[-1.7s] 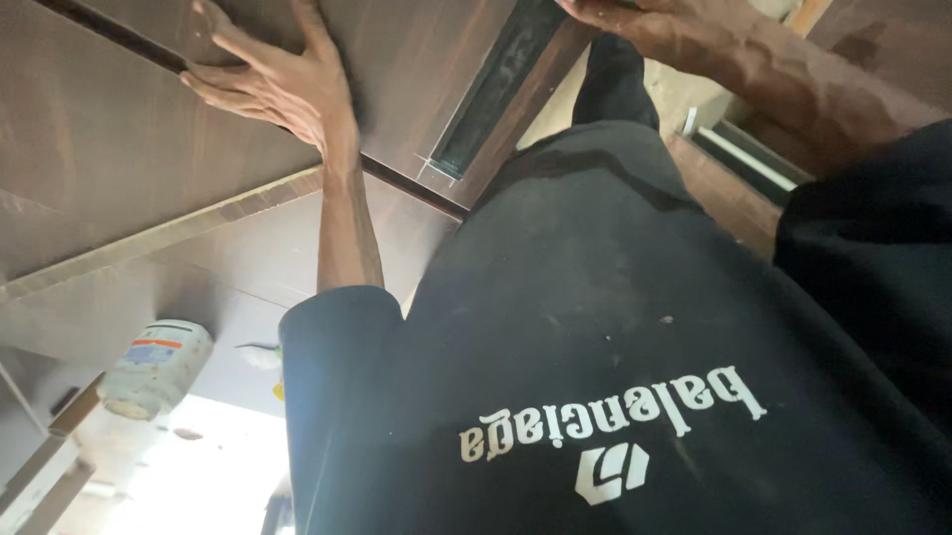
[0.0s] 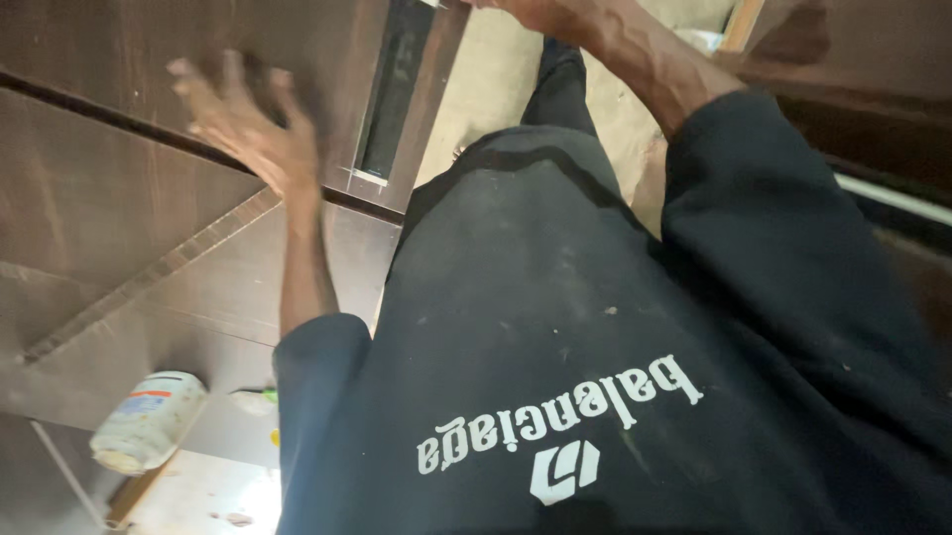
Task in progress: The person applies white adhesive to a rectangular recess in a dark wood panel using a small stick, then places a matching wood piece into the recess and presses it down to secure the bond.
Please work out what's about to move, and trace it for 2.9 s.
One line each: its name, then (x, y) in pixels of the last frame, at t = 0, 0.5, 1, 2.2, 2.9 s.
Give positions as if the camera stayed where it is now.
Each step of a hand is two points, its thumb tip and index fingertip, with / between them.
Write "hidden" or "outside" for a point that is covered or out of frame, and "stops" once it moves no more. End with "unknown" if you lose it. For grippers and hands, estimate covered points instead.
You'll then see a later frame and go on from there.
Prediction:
dark wood panel with rectangular recess: (253, 52) (202, 56) (202, 56) (228, 44) (227, 50)
left hand: (281, 75)/(225, 56) (413, 117)/(376, 72) (414, 123)/(380, 79) (195, 93)/(107, 101) (197, 87)/(95, 90)
right hand: (471, 27)/(465, 16) (477, 28)/(494, 10) (408, 65)/(423, 45) (447, 70)/(474, 18) (444, 85)/(471, 44)

